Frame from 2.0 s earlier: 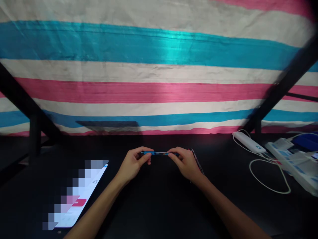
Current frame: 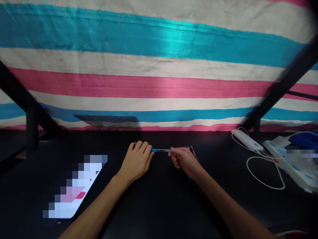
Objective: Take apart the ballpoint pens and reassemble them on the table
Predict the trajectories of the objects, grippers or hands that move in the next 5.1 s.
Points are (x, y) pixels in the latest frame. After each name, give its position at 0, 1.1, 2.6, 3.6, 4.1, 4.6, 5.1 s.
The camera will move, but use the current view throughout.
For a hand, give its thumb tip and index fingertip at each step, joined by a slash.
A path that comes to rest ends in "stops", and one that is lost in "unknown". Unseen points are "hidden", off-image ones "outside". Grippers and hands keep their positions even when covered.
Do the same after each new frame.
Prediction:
blue ballpoint pen: (161, 151) (162, 147) (159, 149) (160, 148) (160, 142) stops
left hand: (154, 153)/(153, 151) (149, 150)/(151, 148) (149, 146)/(147, 153) (148, 145)/(149, 153) (142, 142)/(141, 149) (142, 142)/(141, 149) (145, 143)/(144, 151)
right hand: (171, 148)/(169, 156) (173, 145)/(172, 152) (169, 152)/(169, 150) (172, 146)/(170, 148) (181, 142)/(180, 139) (181, 141)/(181, 139) (179, 143)/(178, 141)

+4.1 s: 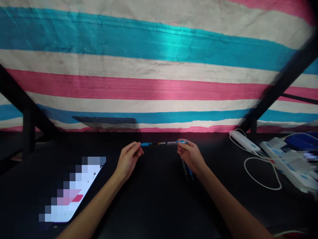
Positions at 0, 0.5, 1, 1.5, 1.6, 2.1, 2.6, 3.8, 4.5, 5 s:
blue ballpoint pen: (159, 143) (159, 143) (159, 145) (162, 151) (162, 152) (162, 151) (162, 150) (161, 151) (160, 152) (164, 155)
left hand: (141, 144)/(140, 151) (141, 143)/(140, 151) (144, 145)/(143, 153) (152, 153)/(152, 157) (152, 153)/(152, 158) (151, 152)/(151, 157) (150, 151)/(150, 156) (150, 151)/(150, 156) (149, 151)/(148, 160) (151, 153)/(149, 162)
right hand: (179, 143)/(179, 141) (179, 143)/(180, 140) (177, 145)/(177, 143) (173, 144)/(175, 158) (174, 143)/(174, 157) (173, 148)/(173, 144) (170, 153)/(170, 150) (171, 148)/(172, 158) (171, 148)/(173, 157) (171, 148)/(175, 160)

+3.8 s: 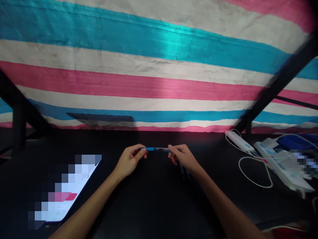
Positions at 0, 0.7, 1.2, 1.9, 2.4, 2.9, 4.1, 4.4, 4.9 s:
blue ballpoint pen: (158, 149) (158, 150) (161, 153) (185, 155) (184, 161) (183, 162) (169, 158) (165, 150) (178, 164)
bunch of colored ballpoint pens: (184, 172) (184, 172) (184, 172) (184, 172) (184, 172) (184, 172) (184, 172) (184, 172) (183, 160)
left hand: (147, 149)/(147, 155) (146, 149)/(145, 158) (148, 152)/(145, 161) (159, 166)/(159, 165) (157, 164)/(158, 166) (157, 164)/(157, 167) (162, 167)/(162, 162) (164, 172)/(160, 171) (161, 168)/(158, 167)
right hand: (169, 147)/(169, 157) (168, 147)/(170, 156) (168, 147)/(171, 159) (194, 133)/(194, 143) (190, 138)/(193, 146) (189, 139)/(192, 147) (172, 146)/(172, 142) (162, 154)/(161, 150) (172, 155)/(182, 142)

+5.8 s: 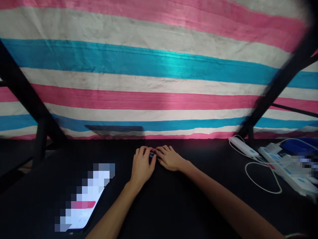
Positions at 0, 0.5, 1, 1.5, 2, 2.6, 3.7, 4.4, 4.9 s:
blue ballpoint pen: (165, 160) (156, 159) (161, 159) (162, 161) (162, 157) (166, 159) stops
gray ballpoint pen: hidden hidden (162, 146) (163, 149) (161, 147) (163, 148) (173, 173) (172, 156) (172, 161)
bunch of colored ballpoint pens: (153, 154) (153, 153) (162, 154) (163, 155) (163, 151) (166, 153) stops
left hand: (154, 155)/(154, 150) (150, 159)/(150, 149) (155, 161)/(156, 150) (155, 163)/(157, 148) (155, 161)/(156, 151) (155, 161)/(156, 151) (173, 172)/(172, 171) (159, 159)/(157, 155) (160, 162)/(160, 158)
right hand: (158, 160)/(154, 151) (155, 164)/(150, 144) (171, 163)/(167, 151) (171, 161)/(166, 149) (170, 154)/(166, 150) (172, 149)/(169, 149) (174, 155)/(174, 157) (174, 160)/(173, 155) (174, 161)/(171, 165)

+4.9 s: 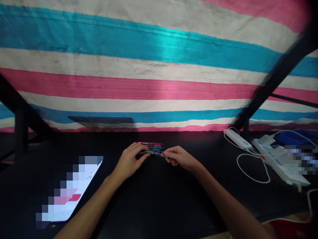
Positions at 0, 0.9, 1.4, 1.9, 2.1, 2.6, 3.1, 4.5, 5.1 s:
gray ballpoint pen: (159, 154) (153, 163) (151, 160) (157, 155) (160, 146) (158, 145) (158, 145) (159, 147) (159, 144)
left hand: (150, 154)/(150, 151) (146, 150)/(142, 158) (145, 152)/(142, 158) (150, 157)/(149, 158) (148, 150)/(148, 144) (142, 146)/(144, 148) (145, 146)/(145, 144) stops
right hand: (164, 153)/(162, 158) (157, 159)/(160, 170) (155, 161)/(158, 170) (163, 157)/(159, 153) (168, 147)/(167, 145) (170, 146)/(167, 140) (171, 143)/(170, 148) (169, 147)/(169, 147) (173, 145)/(174, 141)

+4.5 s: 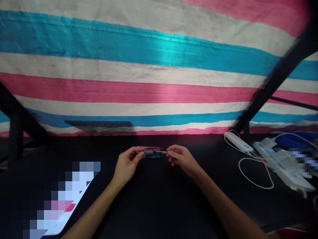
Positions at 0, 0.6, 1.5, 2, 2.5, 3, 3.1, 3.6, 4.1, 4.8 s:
right hand: (169, 152)/(168, 152) (173, 149)/(173, 145) (179, 145)/(181, 137) (176, 148)/(178, 139) (170, 149)/(169, 147) (169, 151)/(169, 146) (168, 154)/(169, 145) (169, 154)/(169, 150) (170, 147)/(167, 156) (171, 147)/(170, 157)

